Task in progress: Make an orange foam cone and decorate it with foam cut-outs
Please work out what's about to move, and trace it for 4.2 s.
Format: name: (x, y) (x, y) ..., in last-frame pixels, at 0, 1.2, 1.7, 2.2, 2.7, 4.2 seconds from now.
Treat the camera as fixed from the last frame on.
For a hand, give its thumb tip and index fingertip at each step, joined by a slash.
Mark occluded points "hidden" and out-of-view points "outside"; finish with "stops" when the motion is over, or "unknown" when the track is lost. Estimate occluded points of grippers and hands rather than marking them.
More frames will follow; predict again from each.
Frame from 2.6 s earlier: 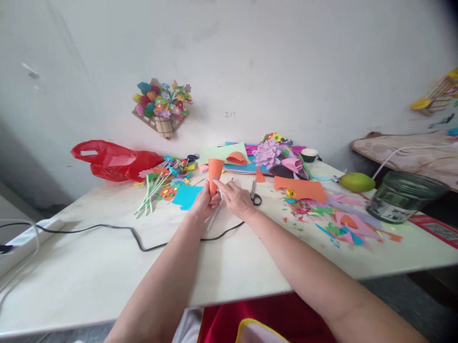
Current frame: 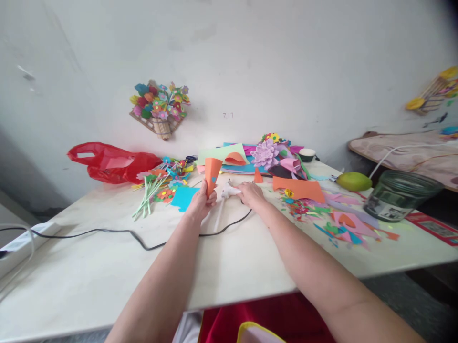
orange foam cone: (212, 174) (212, 176) (209, 175) (198, 174) (208, 172) (234, 169)
left hand: (204, 177)/(216, 187) (210, 182)/(215, 184) (204, 178)/(214, 182) (207, 180)/(208, 185) (210, 177)/(213, 184) (230, 175)/(233, 182)
right hand: (238, 193)/(236, 190) (256, 191)/(256, 186) (248, 183)/(251, 185) (235, 198)/(236, 193) (239, 194)/(240, 189) (281, 166)/(280, 164)

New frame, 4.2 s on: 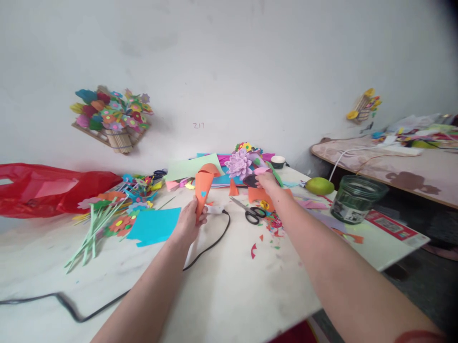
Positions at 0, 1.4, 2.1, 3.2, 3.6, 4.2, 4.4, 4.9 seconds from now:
orange foam cone: (203, 189) (194, 193) (164, 204) (125, 238) stops
pink foam sheet: (262, 171) (251, 151) (205, 185) (190, 207) (187, 209) (185, 208) (189, 208) (190, 204)
left hand: (199, 196)/(205, 202) (192, 200)/(198, 201) (174, 206)/(170, 210) (196, 211)/(183, 222) (183, 204)/(184, 217) (180, 204)/(179, 220) (190, 210)/(185, 220) (187, 211)/(186, 204)
right hand: (255, 177)/(254, 175) (252, 155)/(258, 142) (222, 183)/(225, 181) (214, 187)/(214, 186) (209, 189)/(215, 202) (200, 199)/(201, 209) (194, 206)/(202, 213) (206, 195)/(206, 192)

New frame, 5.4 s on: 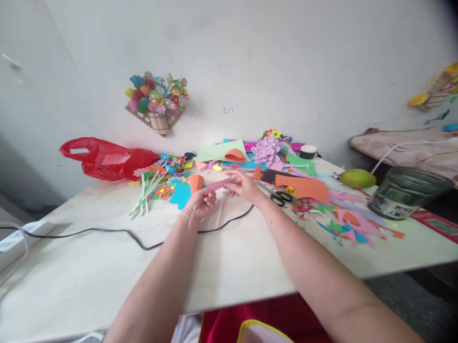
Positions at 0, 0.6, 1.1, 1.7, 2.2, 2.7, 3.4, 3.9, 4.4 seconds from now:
pink foam sheet: (218, 185) (224, 187) (229, 174) (228, 175) (227, 173) (227, 171) (231, 173) (231, 168) (212, 177)
left hand: (213, 192)/(213, 188) (214, 180)/(215, 187) (218, 180)/(219, 184) (216, 180)/(218, 184) (216, 180)/(213, 184) (219, 181)/(218, 185) (219, 182)/(217, 184) (202, 178)/(198, 182) (181, 173)/(167, 171)
right hand: (225, 186)/(225, 176) (227, 181)/(235, 191) (227, 180)/(227, 184) (225, 183)/(225, 186) (227, 181)/(230, 182) (228, 179)/(227, 180) (246, 172)/(247, 160) (246, 170)/(249, 158) (237, 178)/(237, 180)

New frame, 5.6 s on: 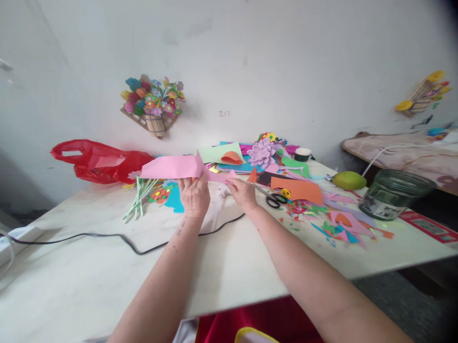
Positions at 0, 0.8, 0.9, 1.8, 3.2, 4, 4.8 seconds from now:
pink foam sheet: (188, 168) (199, 183) (200, 183) (219, 183) (213, 174) stops
left hand: (205, 183)/(208, 171) (201, 181)/(195, 176) (199, 181)/(194, 175) (216, 189)/(209, 171) (218, 187)/(215, 190) stops
right hand: (228, 184)/(225, 181) (234, 183)/(230, 179) (234, 184)/(229, 177) (225, 185)/(225, 189) stops

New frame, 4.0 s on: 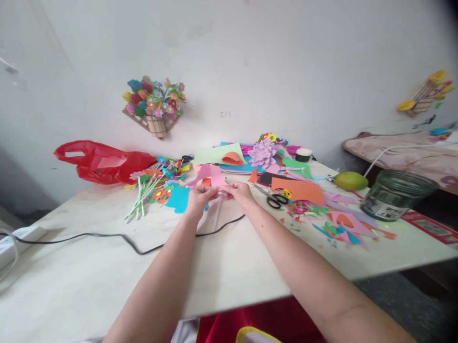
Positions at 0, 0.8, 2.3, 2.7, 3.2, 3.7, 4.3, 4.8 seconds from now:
pink foam sheet: (213, 175) (212, 175) (200, 173) (185, 171) (205, 176) stops
left hand: (220, 187)/(216, 192) (219, 187)/(215, 192) (207, 178)/(203, 188) (192, 173)/(193, 183) (218, 182)/(212, 194) (215, 180)/(213, 192) (216, 182)/(212, 194) (217, 184)/(218, 189)
right hand: (221, 186)/(225, 189) (220, 186)/(224, 189) (222, 181)/(225, 179) (234, 174)/(234, 187) (218, 183)/(220, 192) stops

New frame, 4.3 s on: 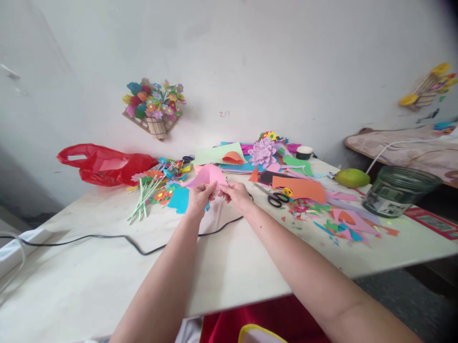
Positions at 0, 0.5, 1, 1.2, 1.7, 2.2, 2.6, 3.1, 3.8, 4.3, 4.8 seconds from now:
black-handled scissors: (272, 195) (272, 195) (272, 195) (272, 195) (270, 193) (260, 189) (253, 182) (231, 188) (221, 193) stops
pink foam sheet: (208, 175) (206, 176) (203, 176) (201, 176) (200, 176) (201, 175) (200, 175) (198, 176) (200, 176) stops
left hand: (217, 182)/(212, 194) (218, 183)/(219, 189) (210, 183)/(212, 185) (210, 184)/(211, 185) (206, 183)/(209, 184) (205, 184)/(206, 184) (205, 183)/(207, 183) (202, 182)/(203, 183) (208, 183)/(206, 185) (209, 183)/(207, 185) (213, 185)/(212, 184)
right hand: (219, 185)/(222, 192) (220, 183)/(223, 192) (255, 181)/(255, 182) (267, 189)/(270, 185) (272, 197)/(271, 192) (265, 193)/(263, 190) (254, 187)/(250, 187) (229, 190)/(232, 193) (215, 194)/(222, 199) stops

